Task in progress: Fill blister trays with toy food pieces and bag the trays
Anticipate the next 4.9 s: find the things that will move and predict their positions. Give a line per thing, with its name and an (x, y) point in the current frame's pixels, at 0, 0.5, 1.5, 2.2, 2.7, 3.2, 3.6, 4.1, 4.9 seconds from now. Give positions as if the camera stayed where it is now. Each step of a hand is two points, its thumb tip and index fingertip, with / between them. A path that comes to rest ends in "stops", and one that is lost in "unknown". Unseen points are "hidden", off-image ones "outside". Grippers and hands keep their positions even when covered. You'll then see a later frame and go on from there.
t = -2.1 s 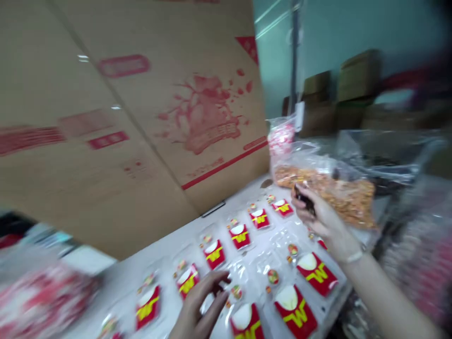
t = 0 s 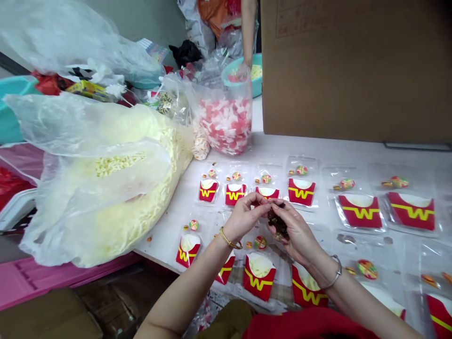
handful of small brown toy cola bottles: (278, 223) (283, 221) (297, 245) (297, 240) (317, 225) (327, 221) (343, 221) (350, 222) (431, 249)
left hand: (274, 206)/(270, 207) (235, 166)/(237, 167) (243, 213)/(243, 213) (256, 180)/(257, 183) (281, 165)/(278, 164) (316, 183)/(318, 184) (302, 158)/(306, 159) (358, 201)/(357, 203) (398, 182)/(386, 178)
right hand: (276, 205)/(273, 206) (279, 203)/(277, 207) (294, 226)/(283, 227) (296, 220)/(285, 223) (320, 205)/(302, 207) (330, 200)/(313, 203) (348, 204)/(329, 201) (358, 201)/(341, 206) (438, 227)/(426, 225)

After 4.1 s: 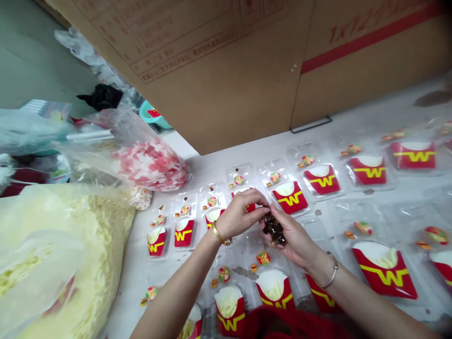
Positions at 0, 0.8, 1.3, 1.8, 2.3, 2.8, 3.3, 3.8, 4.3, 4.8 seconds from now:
handful of small brown toy cola bottles: (273, 229) (327, 227) (358, 224) (388, 214) (409, 211) (444, 206) outside outside outside outside
left hand: (269, 209)/(271, 209) (294, 174)/(289, 171) (311, 152)/(312, 154) (340, 144)/(335, 146) (378, 144)/(373, 145) (388, 125)/(375, 126) outside outside/(446, 122) (411, 108)/(411, 109) outside
right hand: (273, 206)/(264, 215) (324, 206)/(320, 205) (362, 199)/(350, 207) (393, 191)/(375, 194) (412, 190)/(392, 187) (451, 187)/(429, 187) outside outside outside outside

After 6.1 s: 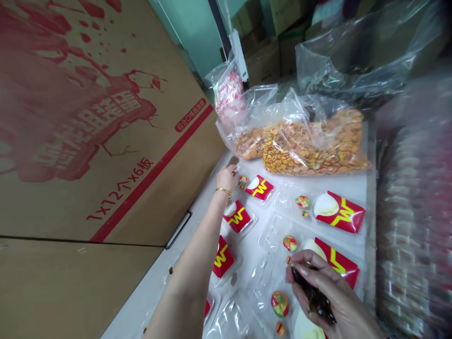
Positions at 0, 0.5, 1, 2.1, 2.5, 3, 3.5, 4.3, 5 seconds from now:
handful of small brown toy cola bottles: (316, 299) (322, 276) (352, 287) outside outside outside outside outside outside
left hand: (236, 172)/(239, 169) (311, 255)/(315, 257) (287, 189)/(286, 190) (307, 300)/(316, 297) (277, 235)/(280, 231) outside/(314, 331) (263, 321)/(266, 321) outside outside
right hand: (300, 262)/(297, 264) (316, 246)/(314, 247) (346, 252)/(323, 245) (315, 286)/(308, 321) (321, 296)/(296, 279) (319, 335)/outside outside outside outside

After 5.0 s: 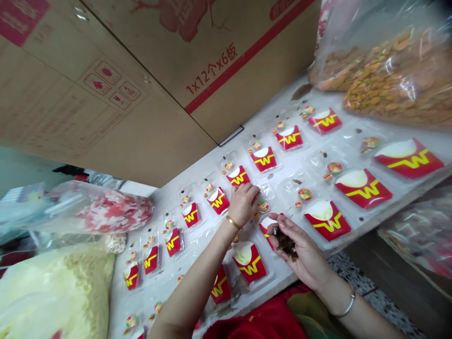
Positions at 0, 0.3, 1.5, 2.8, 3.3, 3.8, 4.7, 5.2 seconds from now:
handful of small brown toy cola bottles: (285, 243) (278, 245) (235, 267) (217, 292) (207, 297) (182, 326) (180, 322) (176, 327)
left hand: (259, 195)/(261, 193) (264, 224)/(266, 214) (221, 249)/(221, 250) (186, 264)/(191, 264) (196, 250)/(196, 248) (161, 297)/(167, 296) (151, 326)/(156, 319) (150, 312)/(154, 303)
right hand: (280, 223)/(273, 217) (274, 224)/(270, 219) (232, 246)/(228, 243) (209, 272)/(206, 270) (202, 270)/(199, 282) (175, 297)/(171, 318) (175, 308)/(167, 308) (168, 313)/(165, 314)

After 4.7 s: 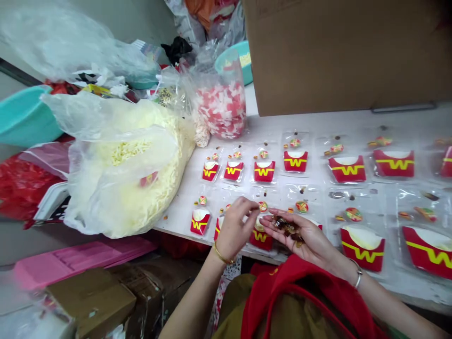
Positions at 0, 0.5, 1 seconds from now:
handful of small brown toy cola bottles: (288, 229) (277, 229) (267, 226)
left hand: (257, 212)/(260, 209) (231, 200)/(236, 196) (246, 221)/(251, 211)
right hand: (282, 215)/(274, 210) (270, 214)/(262, 212) (264, 209)/(256, 208)

